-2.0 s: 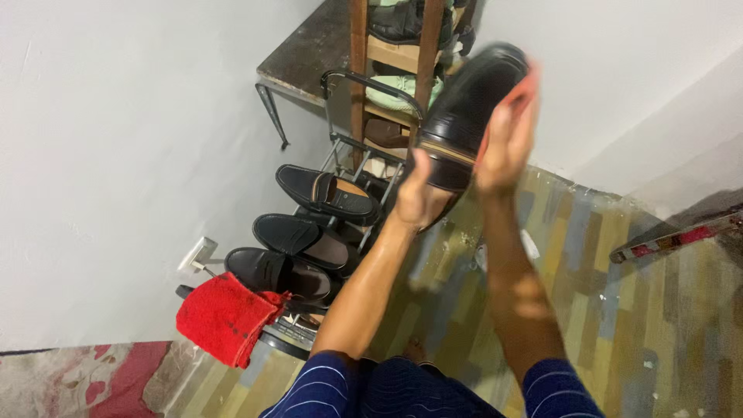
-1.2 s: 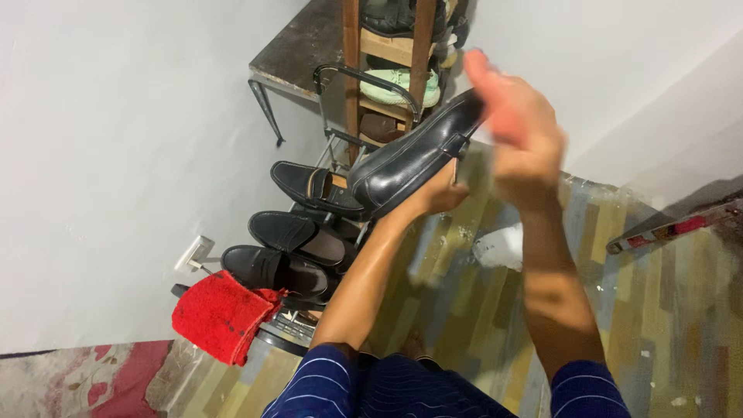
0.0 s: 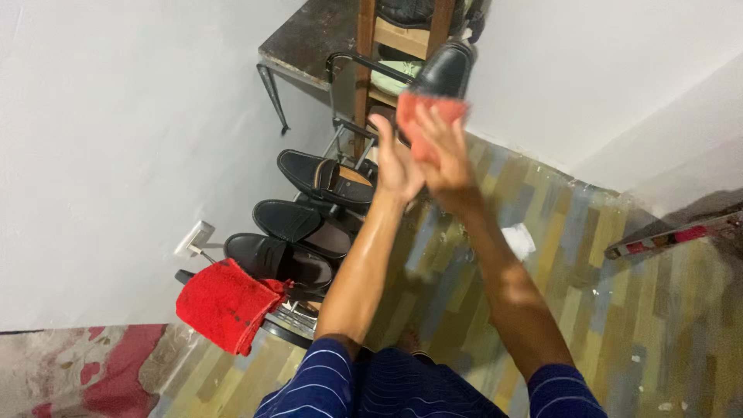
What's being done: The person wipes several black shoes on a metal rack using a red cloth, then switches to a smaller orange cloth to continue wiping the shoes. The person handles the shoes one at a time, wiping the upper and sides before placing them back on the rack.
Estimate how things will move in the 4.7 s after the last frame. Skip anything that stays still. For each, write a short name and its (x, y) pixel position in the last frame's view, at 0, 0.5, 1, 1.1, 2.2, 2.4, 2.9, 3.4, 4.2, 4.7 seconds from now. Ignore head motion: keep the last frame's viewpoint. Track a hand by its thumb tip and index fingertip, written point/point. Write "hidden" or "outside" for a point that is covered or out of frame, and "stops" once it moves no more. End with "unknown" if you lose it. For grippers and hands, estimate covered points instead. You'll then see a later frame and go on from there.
small orange cloth: (425, 120) (398, 114) (433, 41) (442, 67) (422, 141) (407, 119) (372, 85) (380, 80) (400, 53) outside
black loafer with tan strap: (439, 84) (401, 65) (417, 88) (411, 73) (349, 117) (341, 111) (381, 96) stops
black loafer with tan strap: (325, 178) (325, 178) (325, 178) (325, 178) (325, 178) (325, 178) (332, 135) (325, 134) (385, 97) (393, 96)
left hand: (367, 124)/(411, 100) (334, 108)/(376, 90) (366, 106)/(406, 77) (356, 103)/(393, 61) (356, 106)/(353, 126) (361, 106)/(370, 110) (343, 124)/(353, 128) (325, 131)/(333, 126) (396, 112)/(396, 86) (445, 112)/(392, 93)
right hand: (421, 148)/(419, 115) (391, 148)/(380, 115) (448, 61)/(435, 23) (441, 85)/(430, 52) (426, 128)/(417, 123) (410, 107)/(404, 101) (375, 66)/(366, 66) (384, 58)/(369, 63) (406, 76)/(387, 50) outside

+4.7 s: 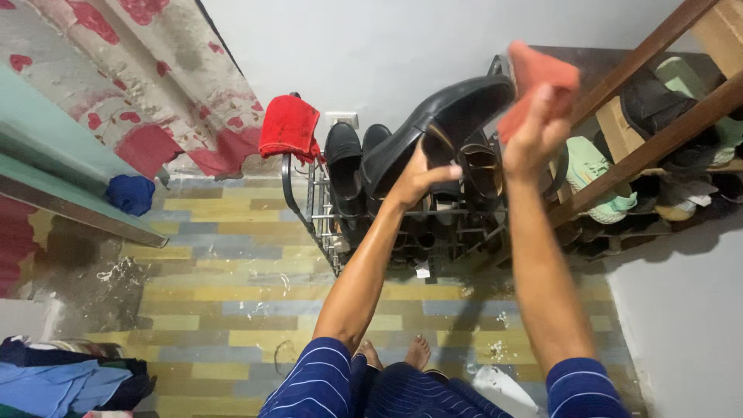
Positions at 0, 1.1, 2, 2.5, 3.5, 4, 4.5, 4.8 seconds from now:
small orange cloth: (536, 84) (444, 185) (531, 143) (480, 185) (461, 153) (467, 130) (478, 112) (476, 141)
black loafer with tan strap: (435, 125) (446, 88) (465, 94) (462, 111) (438, 105) (469, 94) (473, 140) (472, 119)
left hand: (454, 173)/(442, 126) (374, 127)/(435, 101) (384, 110)/(453, 92) (401, 120)/(448, 122) (459, 133)/(432, 154) (447, 116)/(448, 117) (459, 126)/(465, 122) (447, 112)/(452, 118)
right hand: (546, 87)/(528, 74) (435, 198)/(448, 149) (509, 166)/(522, 135) (507, 183)/(489, 194) (454, 171)/(461, 141) (451, 150)/(470, 119) (470, 120)/(479, 93) (442, 171)/(463, 138)

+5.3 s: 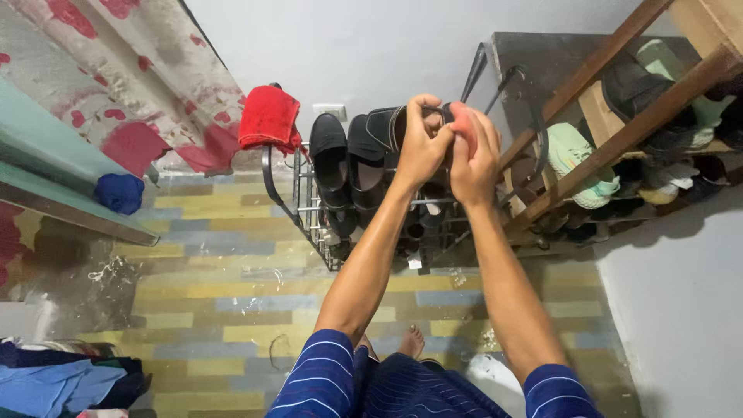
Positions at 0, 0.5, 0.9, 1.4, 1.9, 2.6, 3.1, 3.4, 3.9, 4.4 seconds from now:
small orange cloth: (462, 123) (451, 147) (441, 163) (478, 107) (485, 55) (425, 102) (466, 184) (467, 172) (450, 155) (437, 135)
black loafer with tan strap: (392, 128) (419, 92) (444, 93) (460, 91) (442, 119) (398, 100) (403, 121) (411, 132) (401, 133) (403, 140)
plain black penny loafer: (365, 160) (365, 160) (365, 160) (365, 160) (365, 160) (365, 160) (365, 160) (365, 160) (365, 160) (365, 130)
left hand: (451, 125)/(437, 103) (442, 118)/(431, 100) (441, 90)/(447, 97) (444, 134)/(454, 136) (447, 179)/(454, 152) (413, 145)/(419, 157) (433, 148)/(421, 142) (436, 160)/(422, 150) (421, 149)/(415, 148) (355, 129)/(356, 144)
right hand: (459, 133)/(453, 117) (433, 154)/(457, 122) (420, 171)/(445, 150) (455, 134)/(487, 88) (482, 80)/(504, 27) (424, 128)/(439, 81) (485, 174)/(472, 170) (490, 158)/(478, 152) (470, 134)/(455, 134) (469, 124)/(445, 115)

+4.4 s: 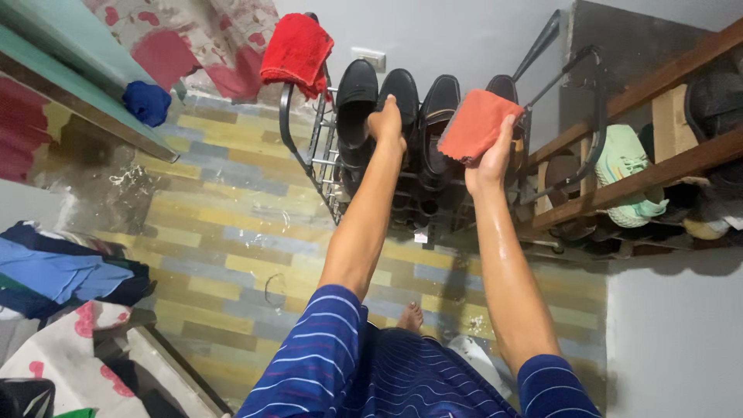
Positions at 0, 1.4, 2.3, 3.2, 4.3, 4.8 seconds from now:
small orange cloth: (476, 125) (459, 95) (435, 128) (445, 174) (607, 100) (520, 149)
plain black penny loafer: (398, 102) (439, 123) (483, 127) (428, 155) (442, 162) (415, 197)
left hand: (392, 97)/(390, 113) (363, 126)/(434, 97) (378, 127)/(440, 103) (358, 137)/(432, 106) (452, 145)/(472, 138) (468, 171)/(461, 152)
right hand: (515, 121)/(492, 105) (424, 129)/(435, 88) (416, 160)/(428, 127) (433, 215)/(437, 159) (581, 130)/(603, 88) (541, 160)/(508, 141)

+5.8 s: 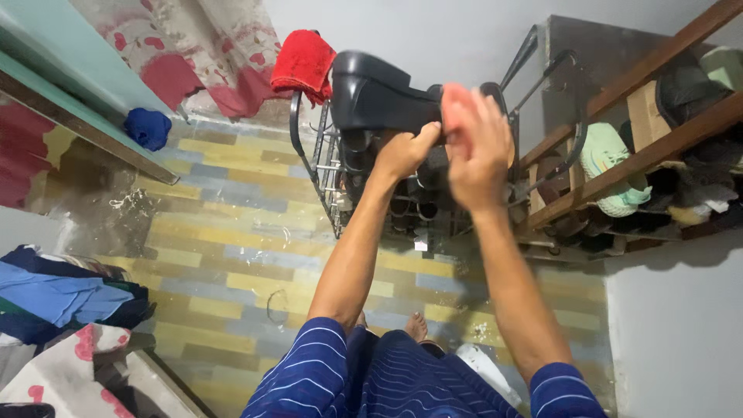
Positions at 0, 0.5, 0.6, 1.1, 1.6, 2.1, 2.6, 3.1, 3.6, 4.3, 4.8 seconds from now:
small orange cloth: (457, 116) (448, 135) (448, 134) (490, 46) (450, 138) (420, 93) (498, 127) (399, 48) (427, 160) (477, 176) (460, 169)
plain black penny loafer: (389, 102) (402, 73) (401, 76) (432, 112) (418, 108) (387, 97) (367, 72) (376, 63) (376, 87) (385, 112) (393, 108)
left hand: (436, 131)/(437, 139) (419, 85)/(401, 57) (422, 93)/(404, 65) (431, 97)/(441, 94) (383, 76)/(408, 77) (389, 92)/(402, 88) (407, 114)/(393, 77) (411, 145)/(415, 116) (405, 127)/(396, 113) (411, 147)/(405, 134) (412, 134)/(410, 129)
right hand: (456, 126)/(459, 105) (433, 151)/(450, 126) (438, 150)/(451, 122) (476, 71)/(478, 30) (470, 142)/(447, 124) (412, 114)/(416, 86) (527, 130)/(513, 112) (402, 81)/(394, 41) (434, 161)/(429, 152) (502, 158)/(491, 153) (482, 149)/(470, 145)

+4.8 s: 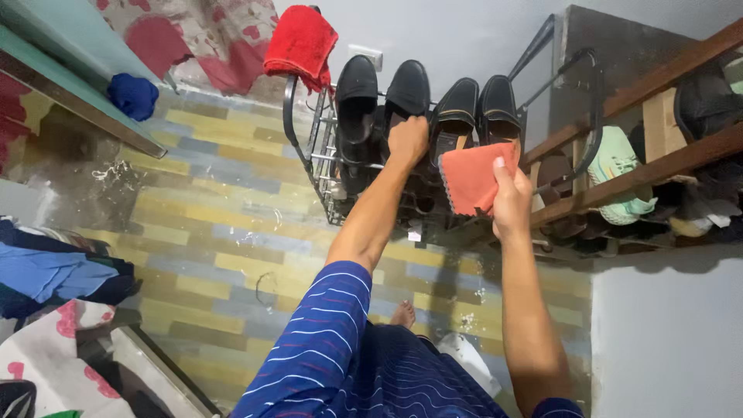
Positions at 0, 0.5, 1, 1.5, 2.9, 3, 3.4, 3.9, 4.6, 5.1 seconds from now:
small orange cloth: (476, 176) (458, 129) (459, 117) (453, 121) (529, 18) (480, 51) (603, 46) (481, 141) (472, 163) (495, 81)
plain black penny loafer: (356, 102) (363, 84) (360, 85) (362, 80) (458, 80) (451, 59) (455, 77) (427, 53) (416, 48) (465, 67)
left hand: (422, 129)/(420, 123) (372, 83)/(369, 95) (361, 87)/(359, 99) (355, 78)/(354, 81) (423, 90)/(479, 67) (406, 75)/(471, 58) (377, 64)/(454, 45) (333, 56)/(407, 32) (323, 57)/(398, 18) (366, 76)/(442, 54)
right hand: (502, 158)/(488, 152) (484, 119)/(471, 108) (485, 109)/(471, 98) (479, 112)/(466, 102) (502, 53)/(512, 8) (451, 100)/(436, 70) (627, 56)/(604, 36) (527, 135)/(497, 155) (505, 144)/(498, 129) (440, 120)/(522, 67)

